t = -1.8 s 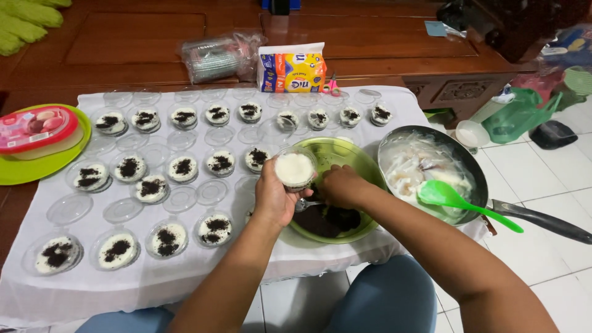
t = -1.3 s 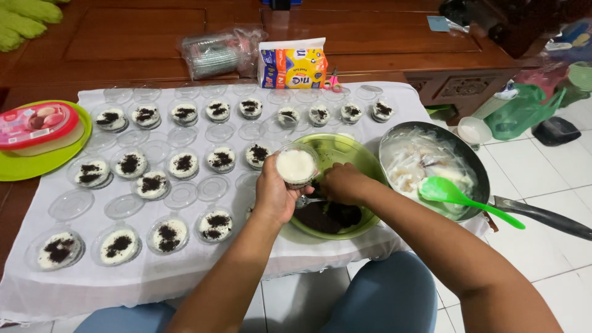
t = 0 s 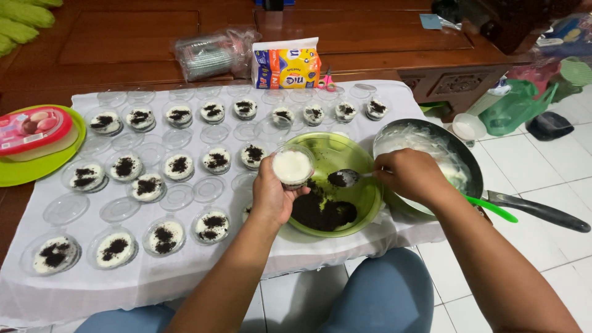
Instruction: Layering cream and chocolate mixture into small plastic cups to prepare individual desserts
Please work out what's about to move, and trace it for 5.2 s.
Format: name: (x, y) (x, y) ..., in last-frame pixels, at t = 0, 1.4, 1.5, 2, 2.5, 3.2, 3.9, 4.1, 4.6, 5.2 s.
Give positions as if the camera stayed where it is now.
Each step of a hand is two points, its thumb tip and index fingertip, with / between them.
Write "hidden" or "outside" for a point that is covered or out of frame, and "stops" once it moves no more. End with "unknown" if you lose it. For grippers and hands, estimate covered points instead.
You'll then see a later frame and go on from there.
clear plastic dessert cup with cream and crumbs: (292, 168) (299, 169) (305, 172) (307, 168) (298, 166) (288, 165) (300, 168) (296, 169) (301, 173) (317, 178)
metal spoon: (358, 176) (362, 172) (363, 160) (341, 151) (359, 148) (344, 177) (352, 151) (344, 190) (328, 199) (328, 195)
left hand: (275, 155)/(292, 156) (282, 155)/(299, 156) (287, 158)/(303, 159) (292, 154)/(308, 156) (279, 153)/(295, 156) (270, 151)/(287, 155) (285, 151)/(301, 157) (279, 153)/(295, 159) (289, 155)/(303, 161) (307, 158)/(319, 165)
right hand: (377, 175)/(378, 172) (385, 176)/(383, 171) (385, 166)/(384, 160) (370, 157)/(371, 155) (382, 159)/(384, 155) (363, 180)/(364, 175) (374, 168)/(376, 160) (367, 193)/(361, 189) (344, 179)/(345, 179) (342, 172)/(342, 172)

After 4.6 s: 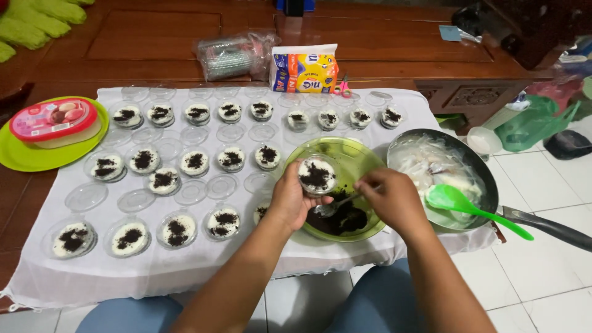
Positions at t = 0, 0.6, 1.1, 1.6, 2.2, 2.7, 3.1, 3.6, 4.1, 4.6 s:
clear plastic dessert cup with cream and crumbs: (316, 176) (333, 182) (343, 197) (360, 196) (303, 124) (298, 138) (291, 141) stops
clear plastic dessert cup with cream and crumbs: hidden hidden hidden hidden hidden hidden hidden (356, 145) (358, 143) (330, 143)
left hand: (304, 158)/(317, 164) (321, 162)/(333, 170) (300, 157)/(313, 156) (253, 170)/(270, 158) (207, 180)/(225, 166) (200, 183)/(218, 169) (203, 182)/(221, 169) (209, 182)/(228, 169) (211, 182)/(230, 169) (280, 137)/(290, 133)
right hand: (357, 185)/(357, 185) (355, 178)/(355, 178) (365, 195)/(363, 195) (383, 195)/(381, 194) (320, 115)/(318, 116) (308, 130)/(310, 130) (306, 134)/(305, 136) (362, 122)/(367, 124) (365, 140)/(375, 134) (349, 128)/(353, 131)

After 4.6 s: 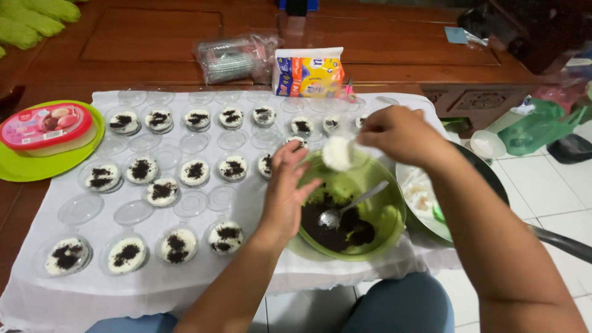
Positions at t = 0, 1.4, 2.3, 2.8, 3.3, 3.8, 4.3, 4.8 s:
clear plastic dessert cup with cream and crumbs: (339, 154) (294, 187) (289, 184) (326, 188) (330, 188) (344, 197) stops
metal spoon: (350, 205) (370, 208) (362, 209) (366, 179) (368, 167) (373, 192) (369, 189) (372, 197)
left hand: (288, 150)/(296, 142) (279, 169)/(296, 168) (270, 167)/(288, 165) (307, 170)/(327, 176) (318, 170)/(333, 176) (327, 172)/(347, 176) (326, 176)/(344, 176) (319, 177)/(339, 176)
right hand: (358, 138)/(362, 141) (389, 200)/(390, 206) (378, 212)/(373, 208) (395, 187)/(391, 178) (404, 177)/(401, 177) (407, 193)/(403, 191) (401, 190)/(402, 190) (402, 199)/(406, 198)

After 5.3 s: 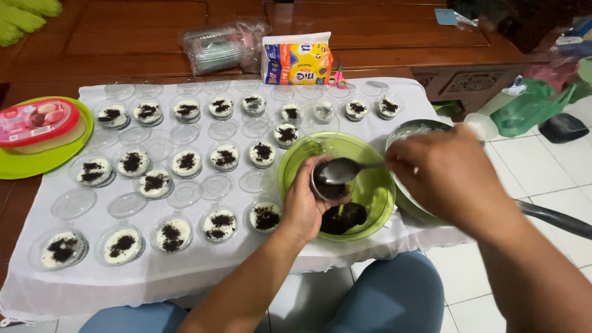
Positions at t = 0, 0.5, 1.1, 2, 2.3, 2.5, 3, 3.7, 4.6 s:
clear plastic dessert cup with cream and crumbs: (330, 181) (330, 185) (319, 169) (317, 170) (303, 166) (310, 166) (315, 170) (321, 179) (323, 183)
metal spoon: (358, 166) (356, 168) (360, 151) (350, 151) (383, 149) (361, 180) (349, 203) (367, 191) (367, 191)
green plastic serving spoon: (513, 220) (513, 220) (513, 220) (513, 220) (513, 220) (513, 220) (513, 220) (511, 162) (505, 189)
left hand: (310, 161)/(328, 159) (316, 161)/(335, 161) (294, 162)/(310, 148) (289, 167)/(306, 154) (280, 160)/(298, 151) (285, 156)/(306, 152) (293, 157)/(313, 153) (303, 167)/(323, 162) (307, 171)/(325, 165)
right hand: (388, 162)/(392, 163) (401, 143)/(401, 162) (395, 148)/(403, 149) (395, 145)/(391, 161) (420, 153)/(422, 156) (391, 180)/(383, 176) (386, 184)/(379, 182) (506, 167)/(497, 164) (478, 193)/(488, 196)

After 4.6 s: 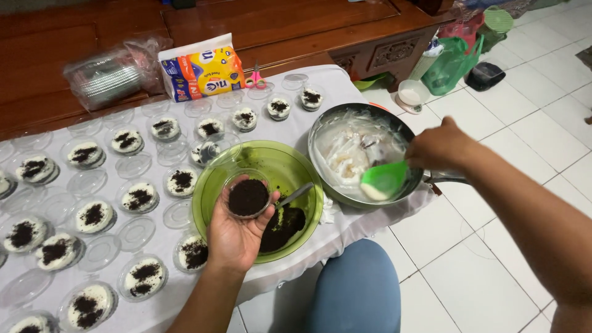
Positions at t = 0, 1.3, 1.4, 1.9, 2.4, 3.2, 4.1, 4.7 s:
clear plastic dessert cup with cream and crumbs: (248, 198) (249, 197) (249, 198) (250, 197) (253, 197) (254, 199) (254, 201) (281, 175)
green plastic serving spoon: (394, 174) (372, 171) (388, 147) (399, 133) (378, 147) (369, 185) (341, 148) (355, 126)
left hand: (228, 190)/(246, 179) (229, 187)/(248, 178) (229, 189)/(248, 179) (229, 188)/(247, 178) (232, 188)/(252, 179) (234, 190)/(254, 179) (233, 191)/(253, 181) (260, 164)/(278, 162)
right hand: (405, 165)/(416, 165) (387, 167)/(385, 168) (408, 146)/(409, 155) (421, 129)/(423, 141) (394, 145)/(394, 145) (388, 184)/(393, 192) (357, 162)/(348, 161) (382, 136)/(376, 131)

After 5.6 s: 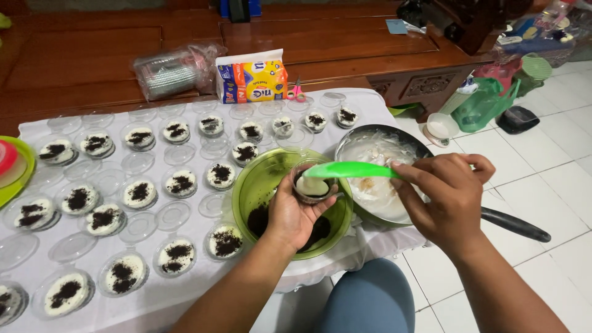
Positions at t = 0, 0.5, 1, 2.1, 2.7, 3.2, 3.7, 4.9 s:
clear plastic dessert cup with cream and crumbs: (313, 184) (317, 184) (325, 187) (314, 197) (312, 198) (309, 198) (308, 198) (332, 188)
green plastic serving spoon: (363, 170) (376, 167) (403, 151) (415, 200) (365, 179) (397, 166) (365, 175) (387, 171)
left hand: (295, 170)/(311, 167) (297, 171)/(314, 169) (310, 170)/(327, 170) (301, 182)/(318, 179) (301, 185)/(315, 180) (297, 185)/(312, 179) (296, 185)/(312, 180) (313, 171)/(330, 173)
right hand: (396, 173)/(394, 168) (409, 176)/(408, 169) (431, 167)/(429, 163) (429, 184)/(429, 181) (384, 187)/(381, 188) (419, 177)/(416, 173) (387, 182)/(381, 180) (425, 173)/(427, 177)

